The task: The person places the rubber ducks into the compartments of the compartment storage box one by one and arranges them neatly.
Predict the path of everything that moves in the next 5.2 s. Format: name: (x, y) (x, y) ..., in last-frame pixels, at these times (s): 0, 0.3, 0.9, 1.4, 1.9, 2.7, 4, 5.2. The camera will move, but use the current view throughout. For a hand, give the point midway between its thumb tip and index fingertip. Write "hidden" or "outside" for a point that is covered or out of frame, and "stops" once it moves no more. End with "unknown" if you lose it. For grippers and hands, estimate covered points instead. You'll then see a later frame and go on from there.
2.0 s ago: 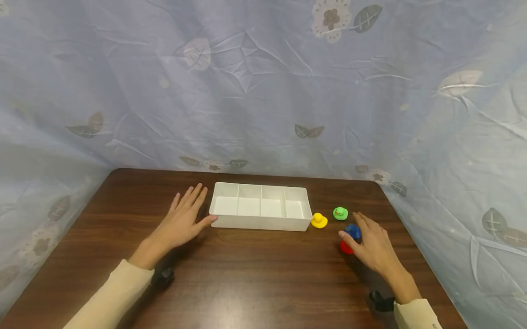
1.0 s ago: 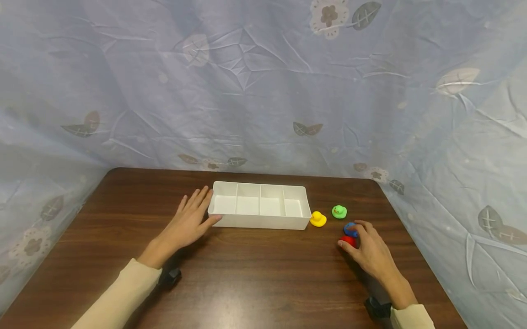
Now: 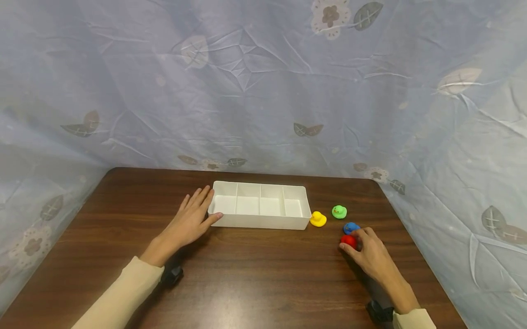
red rubber duck: (348, 241) (348, 242) (347, 237) (344, 222) (328, 207) (307, 195) (266, 189) (232, 191)
right hand: (344, 240) (344, 241) (343, 236) (339, 222) (325, 209) (303, 198) (262, 192) (229, 192)

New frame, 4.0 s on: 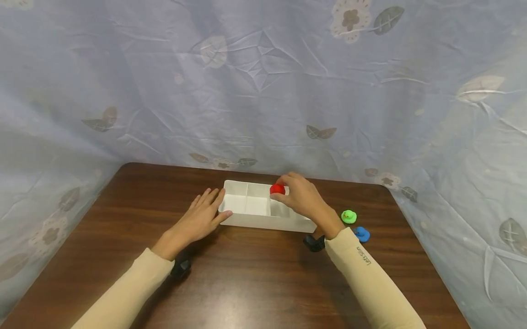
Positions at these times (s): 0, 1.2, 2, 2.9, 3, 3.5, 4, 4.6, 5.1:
red rubber duck: (278, 190) (243, 190) (231, 196) (227, 207) (227, 207) (230, 204) (229, 204) (231, 204) (234, 203)
right hand: (273, 192) (240, 192) (227, 198) (229, 195) (229, 196) (229, 201) (228, 202) (231, 200) (236, 190)

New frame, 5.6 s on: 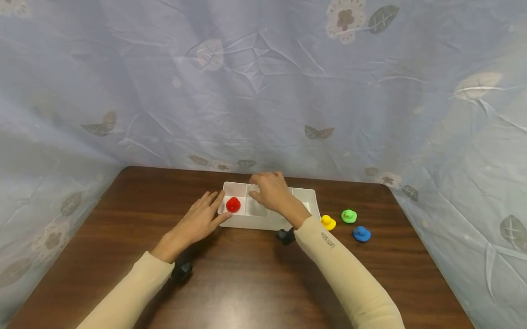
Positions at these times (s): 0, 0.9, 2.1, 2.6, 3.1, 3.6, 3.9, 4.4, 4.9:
right hand: (249, 188) (274, 187) (324, 193) (335, 197) (348, 208) (355, 220) (353, 224) (354, 229) (356, 229)

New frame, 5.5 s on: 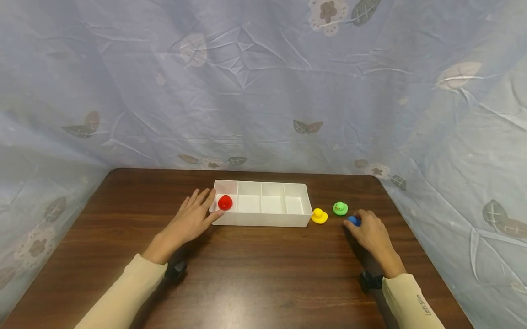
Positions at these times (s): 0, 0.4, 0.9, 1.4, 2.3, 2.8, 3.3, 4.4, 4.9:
blue rubber duck: (353, 220) (354, 219) (355, 209) (346, 198) (320, 184) (307, 182) (295, 181) (269, 184) (259, 187)
right hand: (348, 221) (349, 219) (350, 208) (342, 196) (316, 184) (304, 182) (291, 182) (265, 185) (255, 187)

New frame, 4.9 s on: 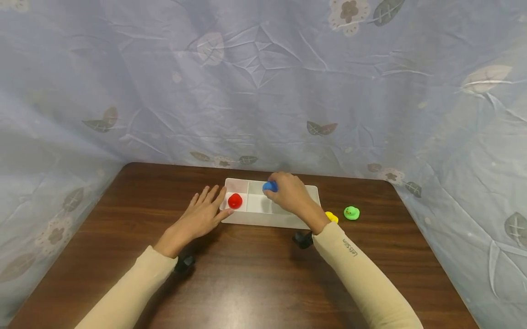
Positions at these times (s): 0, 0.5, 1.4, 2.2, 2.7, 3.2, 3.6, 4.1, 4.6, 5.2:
blue rubber duck: (270, 187) (260, 190) (255, 193) (258, 208) (255, 209) (254, 209) (260, 209) (256, 208) (252, 205) (253, 205)
right hand: (265, 187) (255, 190) (250, 194) (254, 192) (256, 208) (256, 202) (256, 199) (259, 205) stops

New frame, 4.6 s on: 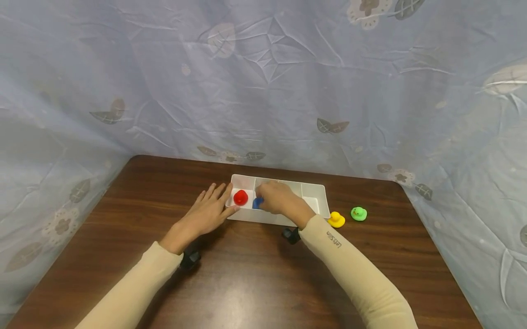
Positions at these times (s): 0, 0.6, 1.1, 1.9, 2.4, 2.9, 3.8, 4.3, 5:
right hand: (260, 204) (264, 203) (265, 200) (287, 186) (312, 190) (330, 198) (333, 209) (332, 214) (334, 215)

